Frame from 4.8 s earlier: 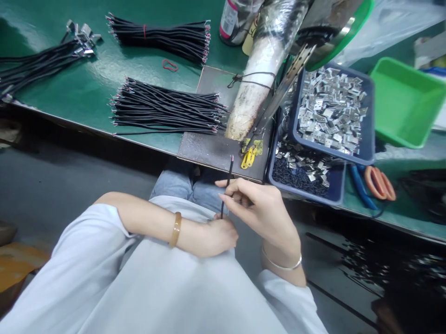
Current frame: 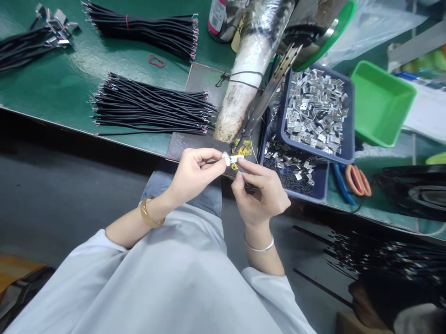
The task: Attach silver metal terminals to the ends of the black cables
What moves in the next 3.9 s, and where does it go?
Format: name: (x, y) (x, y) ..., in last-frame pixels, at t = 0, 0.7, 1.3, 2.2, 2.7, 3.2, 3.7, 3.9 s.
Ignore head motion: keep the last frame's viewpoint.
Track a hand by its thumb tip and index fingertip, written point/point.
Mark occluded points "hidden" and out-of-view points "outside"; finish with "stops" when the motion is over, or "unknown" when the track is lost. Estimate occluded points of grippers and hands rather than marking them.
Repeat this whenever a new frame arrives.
black cable: (206, 163) (209, 158) (209, 158) (208, 174) (206, 168) (214, 166) stops
left hand: (240, 164)/(231, 169) (232, 158)/(230, 166) (231, 157)/(234, 162) (227, 172)/(229, 182) (222, 165)/(223, 172) (222, 157)/(226, 164) (224, 155)/(229, 157) (222, 158)/(226, 162)
right hand: (235, 170)/(236, 178) (233, 168)/(235, 175) (236, 164)/(235, 169) (240, 165)/(242, 170) (237, 168)/(238, 171) (234, 162)/(236, 168) (236, 161)/(237, 166) (234, 164)/(235, 171)

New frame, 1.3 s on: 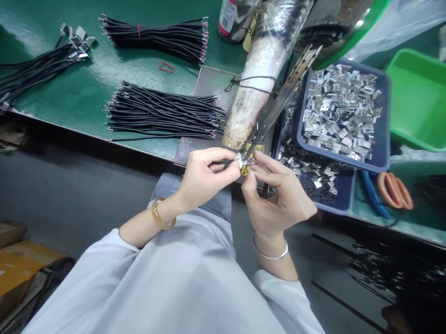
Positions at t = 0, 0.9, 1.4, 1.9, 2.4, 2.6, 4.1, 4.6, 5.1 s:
black cable: (218, 164) (217, 180) (215, 174) (223, 173) (224, 174) (223, 175) (16, 68) hidden hidden
black cable: (157, 138) (157, 138) (157, 138) (157, 138) (157, 138) (157, 138) (157, 138) (167, 114) (156, 138)
silver metal terminal: (244, 161) (245, 175) (242, 171) (246, 164) (245, 161) (245, 164) (62, 42) hidden hidden
left hand: (241, 164)/(244, 169) (236, 180)/(238, 190) (231, 171)/(233, 179) (231, 164)/(236, 170) (233, 161)/(239, 164) (231, 164)/(236, 168) (108, 47)/(97, 49) (190, 137)/(195, 142) (188, 119)/(200, 121)
right hand: (247, 171)/(245, 176) (250, 172)/(253, 177) (247, 175)/(248, 179) (245, 169)/(246, 175) (246, 167)/(247, 174) (244, 170)/(246, 178) (283, 164)/(294, 176) unknown

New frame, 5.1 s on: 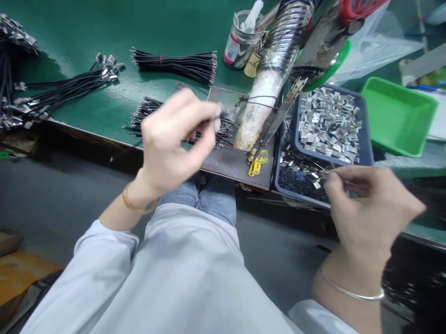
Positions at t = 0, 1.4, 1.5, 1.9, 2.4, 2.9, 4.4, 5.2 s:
black cable: (190, 137) (226, 179) (226, 181) (225, 179) (227, 181) (227, 172) (226, 169) (227, 165)
silver metal terminal: hidden (263, 174) (263, 172) (267, 173) (257, 176) (254, 166) stops
left hand: (217, 123)/(226, 124) (257, 178)/(246, 179) (259, 179)/(248, 179) (262, 178)/(246, 177) (258, 187)/(251, 189) (261, 171)/(247, 175) (250, 165)/(252, 173) (248, 163)/(251, 171)

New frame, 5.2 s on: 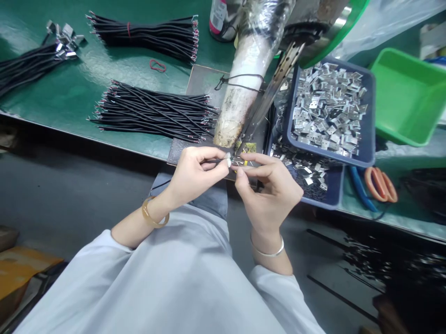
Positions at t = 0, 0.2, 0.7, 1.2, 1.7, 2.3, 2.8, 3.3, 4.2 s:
black cable: (208, 162) (209, 161) (208, 169) (211, 170) (214, 186) (199, 181) (202, 195) (207, 178) (211, 186)
silver metal terminal: (236, 162) (237, 161) (237, 164) (238, 162) (240, 176) (236, 183) (239, 214) (240, 175) (240, 180)
left hand: (228, 162)/(232, 171) (230, 161)/(233, 170) (228, 164)/(234, 170) (227, 161)/(234, 167) (228, 174)/(234, 179) (230, 183)/(226, 191) (234, 212)/(227, 211) (233, 183)/(229, 181) (228, 182)/(228, 186)
right hand: (236, 169)/(239, 176) (237, 167)/(238, 175) (236, 170)/(239, 176) (237, 164)/(238, 172) (245, 167)/(251, 175) (237, 184)/(234, 184) unknown

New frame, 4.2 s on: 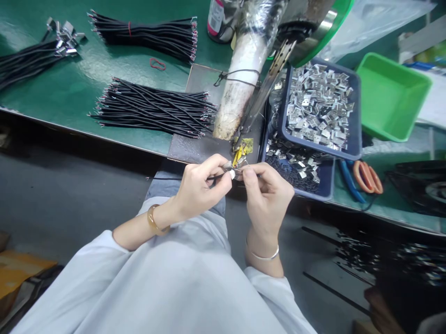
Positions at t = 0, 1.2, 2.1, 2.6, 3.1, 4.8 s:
black cable: (211, 178) (208, 174) (211, 165) (215, 176) (219, 191) (194, 171)
silver metal terminal: (238, 172) (229, 165) (235, 156) (238, 170) hidden hidden
left hand: (227, 174)/(227, 178) (223, 167)/(228, 166) (226, 154)/(232, 160) (227, 168)/(228, 177) (219, 232)/(217, 242) (230, 174)/(214, 176)
right hand: (243, 167)/(236, 177) (234, 165)/(238, 171) (237, 159)/(235, 164) (246, 169)/(248, 174) (217, 192)/(225, 203) unknown

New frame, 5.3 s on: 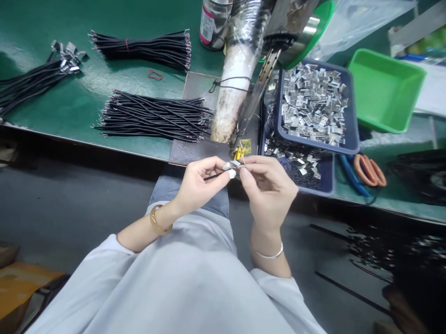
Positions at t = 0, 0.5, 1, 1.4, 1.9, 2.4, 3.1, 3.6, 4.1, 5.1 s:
black cable: (210, 176) (211, 183) (207, 175) (206, 164) (208, 156) (208, 159) (208, 162) (210, 165) (206, 173) (209, 162)
silver metal terminal: (236, 164) (232, 166) (237, 171) (232, 159) (233, 154) (233, 154) (234, 156) (237, 163) (233, 172) (235, 159)
left hand: (246, 174)/(229, 177) (229, 173)/(229, 181) (237, 174)/(228, 176) (241, 164)/(230, 169) (240, 152)/(231, 161) (229, 156)/(233, 163) (226, 160)/(233, 164) (226, 166)/(233, 170) (223, 172)/(227, 180) (225, 161)/(230, 165)
right hand: (240, 168)/(237, 171) (237, 173)/(230, 174) (251, 183)/(250, 178) (237, 169)/(238, 174) (235, 162)/(235, 168) (234, 160)/(234, 163) (233, 160)/(235, 163) (242, 163)/(246, 167) (242, 171)/(238, 174) (237, 161)/(237, 167)

